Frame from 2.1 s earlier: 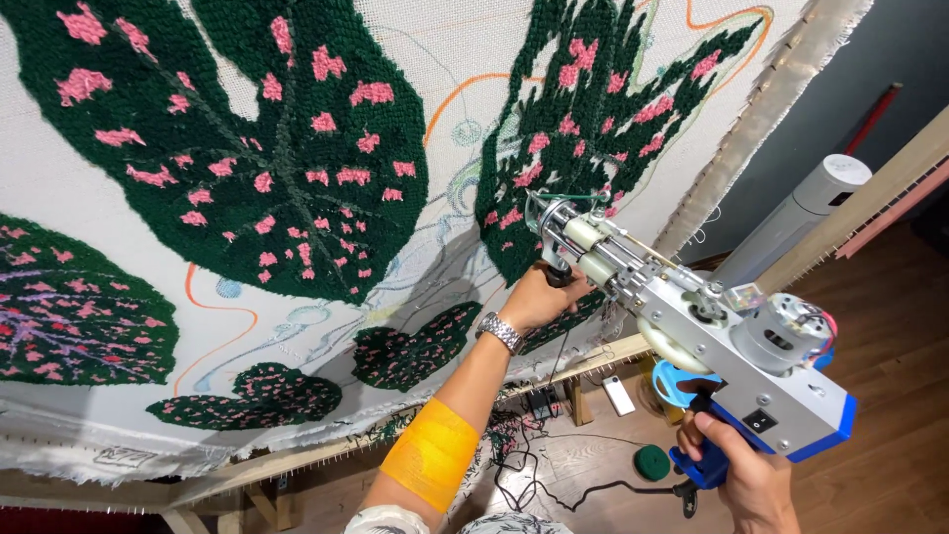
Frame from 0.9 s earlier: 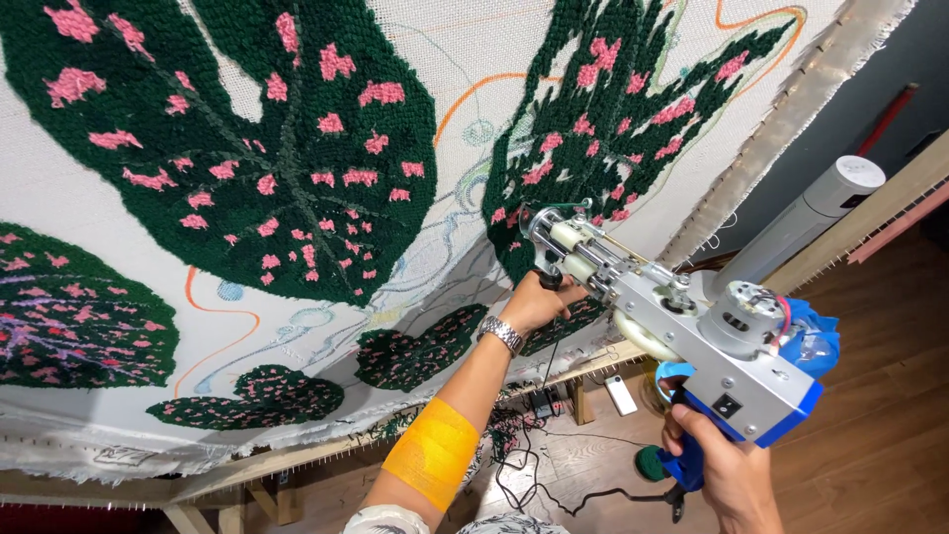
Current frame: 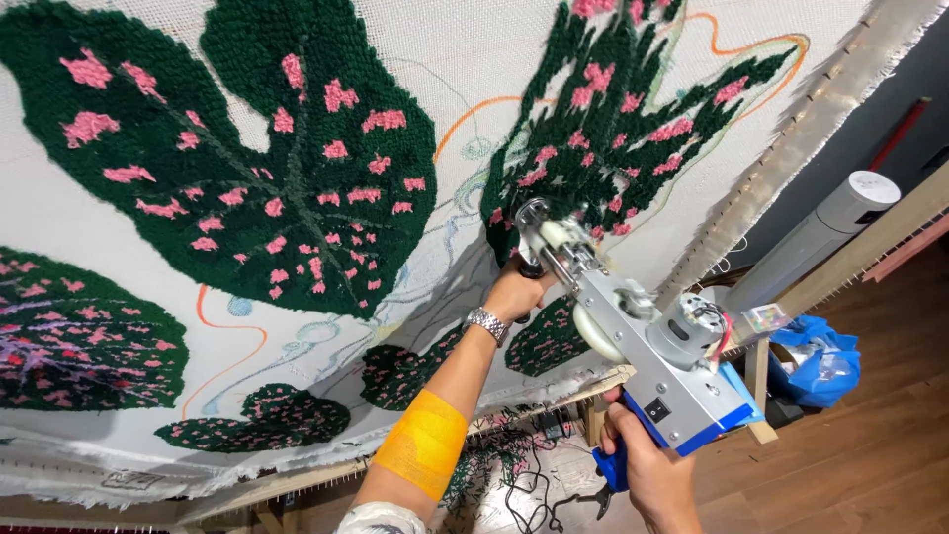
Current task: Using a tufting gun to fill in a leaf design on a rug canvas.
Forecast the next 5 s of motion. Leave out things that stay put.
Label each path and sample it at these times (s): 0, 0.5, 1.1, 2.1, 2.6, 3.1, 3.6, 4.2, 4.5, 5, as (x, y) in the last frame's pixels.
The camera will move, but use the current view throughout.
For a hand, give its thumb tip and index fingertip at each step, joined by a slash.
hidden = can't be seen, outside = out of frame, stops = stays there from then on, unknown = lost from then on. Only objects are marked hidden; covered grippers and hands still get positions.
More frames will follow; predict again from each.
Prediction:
silver and blue tufting gun: (629, 329) (680, 336) (700, 342) (620, 317) (631, 322) (638, 320) (694, 321) (724, 332) (709, 333) (703, 330)
left hand: (559, 273)/(551, 276) (585, 292)/(586, 288) (595, 297)/(595, 292) (558, 275)/(554, 284) (556, 271)/(546, 281) (556, 276)/(558, 268) (582, 275)/(560, 256) (603, 277)/(602, 274) (595, 295)/(594, 287) (596, 298)/(590, 300)
right hand: (615, 407)/(613, 398) (683, 430)/(676, 411) (706, 433)/(691, 407) (621, 405)/(625, 404) (612, 403)/(603, 392) (626, 399)/(617, 385) (700, 415)/(676, 386) (728, 424)/(701, 395) (716, 425)/(690, 398) (711, 422)/(684, 395)

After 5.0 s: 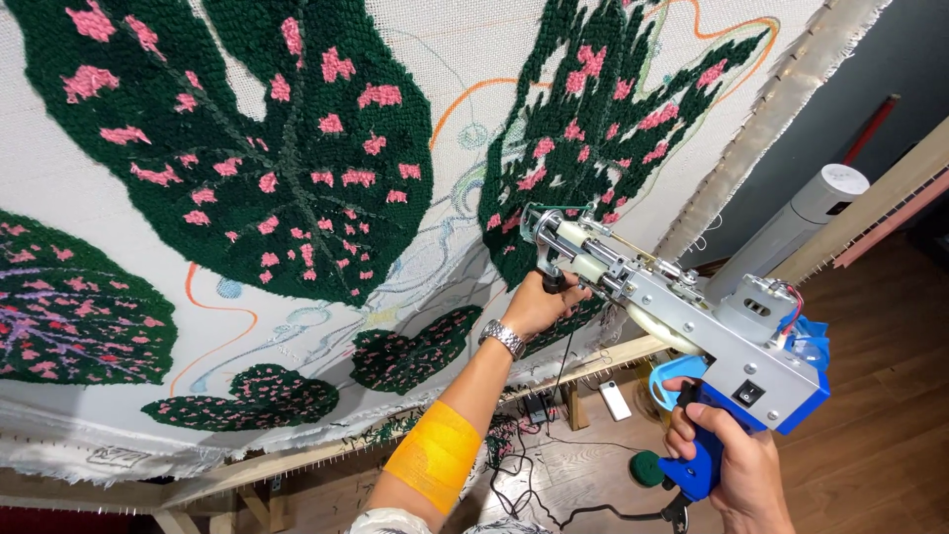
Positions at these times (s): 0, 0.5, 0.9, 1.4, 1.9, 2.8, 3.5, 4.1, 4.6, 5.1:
silver and blue tufting gun: (688, 320) (688, 319) (651, 309) (623, 310) (663, 319) (647, 345) (495, 399) (505, 393) (499, 392) (497, 391)
left hand: (585, 290)/(579, 291) (589, 295)/(576, 291) (571, 274)/(560, 271) (550, 262)/(543, 265) (572, 275)/(566, 262) (524, 315)/(516, 290) (417, 353)/(417, 329) (424, 347)/(424, 324) (411, 349)/(419, 325) (416, 346)/(414, 324)
right hand: (695, 408)/(669, 383) (696, 406)/(671, 385) (639, 391)/(629, 371) (605, 389)/(598, 381) (650, 406)/(633, 380) (732, 448)/(692, 381) (522, 216)/(528, 217) (525, 219)/(528, 218) (524, 227)/(532, 224) (532, 237)/(541, 237)

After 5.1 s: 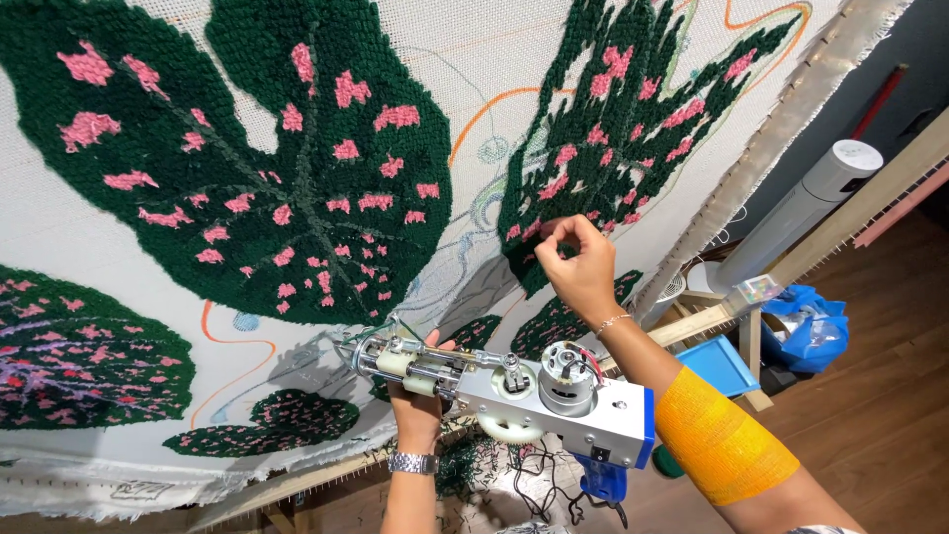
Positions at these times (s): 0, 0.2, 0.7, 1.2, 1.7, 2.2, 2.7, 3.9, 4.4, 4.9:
silver and blue tufting gun: (515, 398) (516, 399) (519, 404) (520, 403) (523, 403) (518, 402) (555, 371) (783, 378) (716, 334) (682, 308)
left hand: (430, 356)/(425, 332) (433, 357)/(431, 332) (434, 362)/(431, 337) (433, 363)/(432, 338) (436, 368)/(431, 341) (431, 366)/(429, 339) (459, 352)/(453, 334) (619, 331)/(611, 325) (579, 289)/(582, 290) (562, 271)/(565, 272)
right hand: (545, 239)/(554, 238) (535, 238)/(544, 234) (533, 250)/(540, 248) (525, 260)/(528, 257) (511, 250)/(515, 245) (524, 291)/(527, 285) (711, 373)/(649, 376) (880, 478)/(806, 417) (731, 417)/(734, 422) (700, 388)/(695, 381)

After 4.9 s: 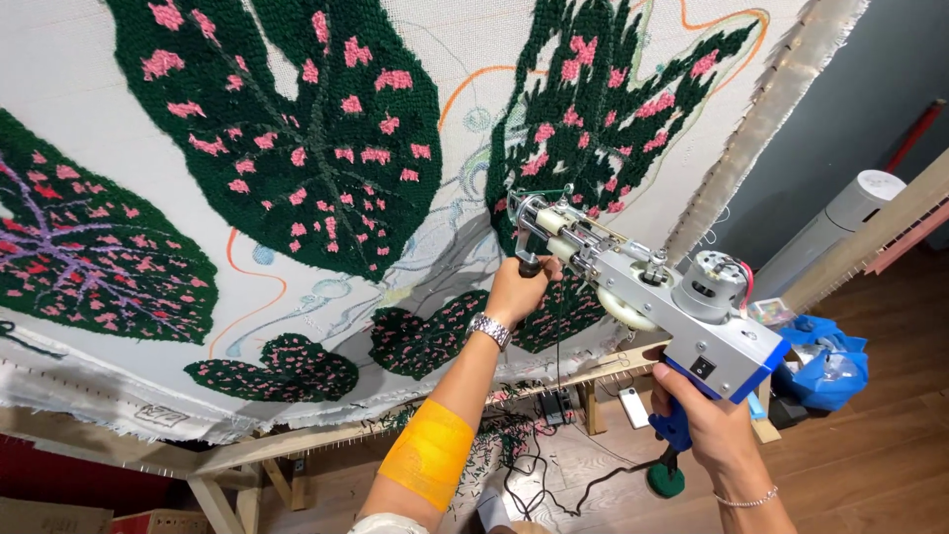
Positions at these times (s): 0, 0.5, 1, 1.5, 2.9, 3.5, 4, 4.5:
silver and blue tufting gun: (655, 300) (642, 294) (586, 303) (584, 304) (671, 313) (621, 299) (599, 300) (598, 294)
left hand: (552, 263)/(557, 267) (546, 256)/(550, 261) (533, 245)/(525, 267) (529, 247)/(522, 265) (564, 272)/(565, 278) (554, 253)/(548, 256) (532, 259)/(538, 263) (537, 246)/(527, 267)
right hand: (660, 368)/(659, 364) (645, 359)/(645, 357) (576, 373)/(588, 356) (572, 376)/(582, 365) (670, 390)/(668, 387) (611, 368)/(605, 355) (585, 376)/(585, 367) (586, 371)/(591, 362)

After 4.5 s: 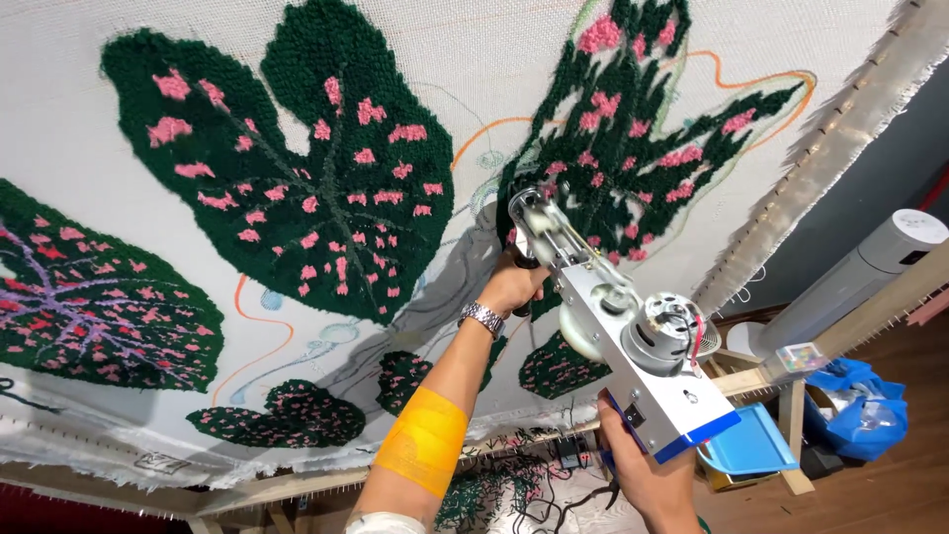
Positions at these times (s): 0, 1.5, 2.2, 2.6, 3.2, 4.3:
silver and blue tufting gun: (615, 323) (698, 329) (662, 324) (611, 329) (634, 327) (739, 361)
left hand: (551, 268)/(541, 290) (593, 299)/(582, 300) (578, 286)/(561, 286) (557, 277)/(557, 282) (566, 269)/(556, 273) (584, 273)/(570, 247)
right hand: (604, 408)/(610, 398) (704, 415)/(685, 393) (653, 400)/(640, 382) (605, 419)/(613, 402) (616, 408)/(613, 396) (735, 455)/(713, 417)

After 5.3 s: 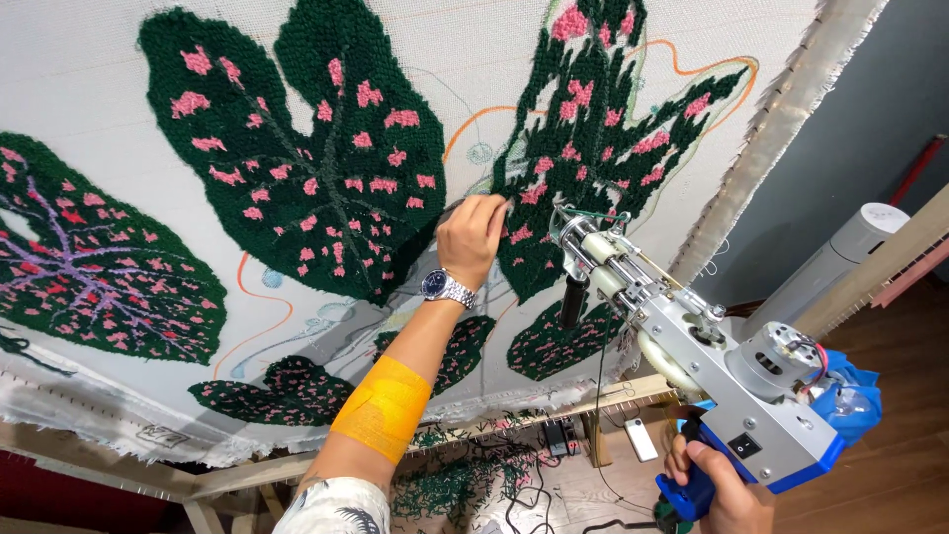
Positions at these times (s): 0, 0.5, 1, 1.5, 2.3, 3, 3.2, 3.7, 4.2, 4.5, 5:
silver and blue tufting gun: (700, 356) (704, 362) (693, 363) (690, 363) (683, 350) (661, 330) (632, 322) (606, 321) (616, 323) (637, 330) (718, 350)
left hand: (508, 209)/(502, 202) (526, 235)/(499, 226) (519, 262)/(513, 261) (571, 318)/(573, 300) (586, 326)/(580, 331) (581, 315)/(577, 307) (565, 293)/(564, 287) (553, 272)/(547, 284) (555, 267)/(545, 292) (564, 281)/(554, 283) (602, 288)/(598, 292)
right hand: (696, 447)/(690, 410) (698, 453)/(692, 420) (689, 453)/(677, 420) (704, 451)/(677, 421) (693, 432)/(672, 407) (666, 411)/(647, 390) (626, 397)/(629, 391) (594, 394)/(594, 386) (602, 394)/(601, 386) (621, 401)/(628, 397) (713, 430)/(701, 395)

